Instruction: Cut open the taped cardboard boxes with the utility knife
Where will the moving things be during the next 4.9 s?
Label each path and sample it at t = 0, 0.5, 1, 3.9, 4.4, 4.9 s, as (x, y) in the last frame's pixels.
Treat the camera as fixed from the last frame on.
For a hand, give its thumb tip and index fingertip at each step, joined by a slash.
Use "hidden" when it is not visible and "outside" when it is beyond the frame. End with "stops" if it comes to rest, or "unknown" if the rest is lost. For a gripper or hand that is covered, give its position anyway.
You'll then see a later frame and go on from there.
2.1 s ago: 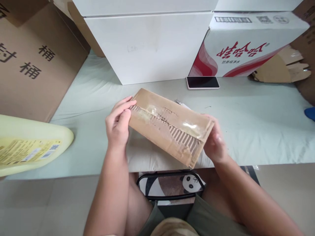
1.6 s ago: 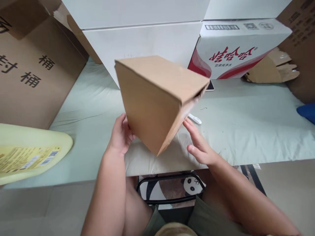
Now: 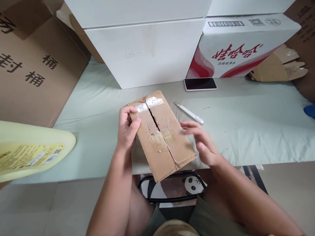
small brown taped cardboard box: (161, 136) (163, 136) (163, 138) (165, 115) (158, 111) (160, 110)
white utility knife: (190, 113) (189, 112) (170, 125) hidden hidden hidden
left hand: (140, 117)/(135, 114) (140, 117)/(136, 113) (142, 122)/(141, 117) (124, 111)/(130, 109) (119, 112)/(126, 113) (127, 123)/(138, 116)
right hand: (194, 141)/(182, 132) (195, 117)/(194, 118) (184, 136)/(174, 126) (198, 120)/(196, 113) (183, 127)/(191, 111) (189, 120)/(195, 113)

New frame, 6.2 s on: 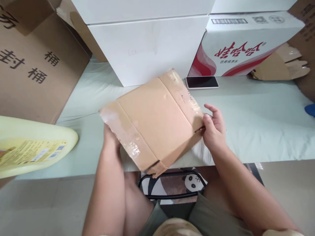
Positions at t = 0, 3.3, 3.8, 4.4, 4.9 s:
small brown taped cardboard box: (154, 123) (263, 65) stops
small brown cardboard box with notched flaps: (81, 29) (81, 29) (81, 29) (81, 29) (42, 61)
left hand: (119, 111)/(119, 113) (108, 107)/(123, 106) (166, 154)/(178, 153) outside/(58, 191) outside/(51, 211)
right hand: (204, 113)/(201, 110) (226, 210)/(219, 188) unknown

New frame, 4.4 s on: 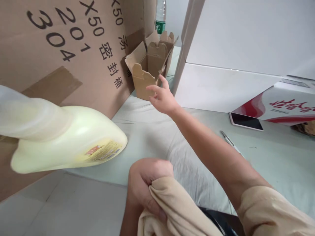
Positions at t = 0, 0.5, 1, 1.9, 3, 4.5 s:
small brown cardboard box with notched flaps: (149, 69) (151, 76) (243, 151) (251, 145) (256, 159) (237, 129)
left hand: outside/(147, 203) outside/(167, 231) (194, 149)/(197, 149) (224, 143)/(212, 118) (209, 134)/(209, 121) (204, 127)/(198, 139)
right hand: (147, 97)/(145, 90) (158, 100)/(151, 96) (297, 177)/(309, 191) (275, 169)/(263, 163) (283, 212)/(288, 146) (269, 181)/(252, 147)

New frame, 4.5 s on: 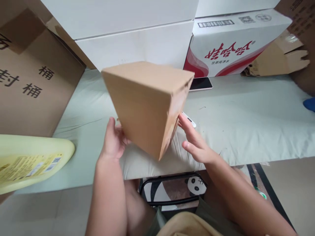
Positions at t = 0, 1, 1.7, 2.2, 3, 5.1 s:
small brown cardboard box with notched flaps: (148, 105) (155, 135) (159, 137) (162, 139) (168, 142) hidden
white utility knife: (189, 120) (189, 120) (187, 106) (198, 131) (181, 134) (211, 108)
left hand: (113, 114)/(131, 126) (135, 126)/(129, 110) (137, 126)/(131, 111) unknown
right hand: (182, 144)/(173, 116) (179, 149)/(168, 139) (190, 115)/(188, 110) (185, 142)/(180, 133) (179, 141)/(169, 133) (204, 127)/(198, 120)

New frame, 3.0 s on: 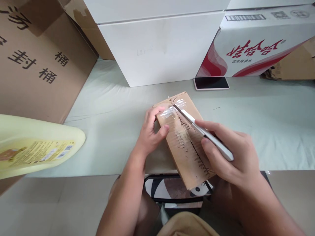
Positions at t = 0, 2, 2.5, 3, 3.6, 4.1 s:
small brown cardboard box with notched flaps: (185, 139) hidden (167, 142) (180, 123) (186, 108) (181, 108)
white utility knife: (203, 131) (240, 105) (204, 111) hidden hidden hidden
right hand: (203, 138)/(191, 128) (230, 126)/(224, 118) (203, 119)/(199, 124) (206, 119)/(204, 108) (245, 122)/(224, 97) (227, 112)/(210, 112)

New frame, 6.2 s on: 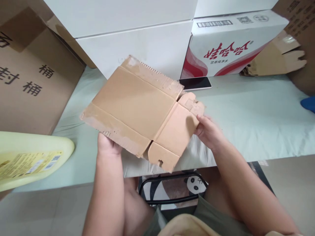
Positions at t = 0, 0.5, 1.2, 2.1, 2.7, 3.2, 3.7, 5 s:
small brown cardboard box with notched flaps: (144, 113) (153, 110) (239, 46) (269, 49) (279, 50) (269, 59) stops
small open brown cardboard box: (71, 41) (71, 41) (71, 41) (71, 41) (71, 41) (71, 41) (71, 41) (143, 115)
left hand: (114, 113)/(116, 111) (121, 114)/(117, 113) (156, 125)/(153, 122) (161, 127)/(159, 123) (161, 127)/(160, 122) (163, 127)/(162, 122) (129, 117)/(132, 116) (97, 113)/(115, 105)
right hand: (194, 115)/(192, 116) (190, 117)/(189, 119) (256, 94)/(241, 103) unknown

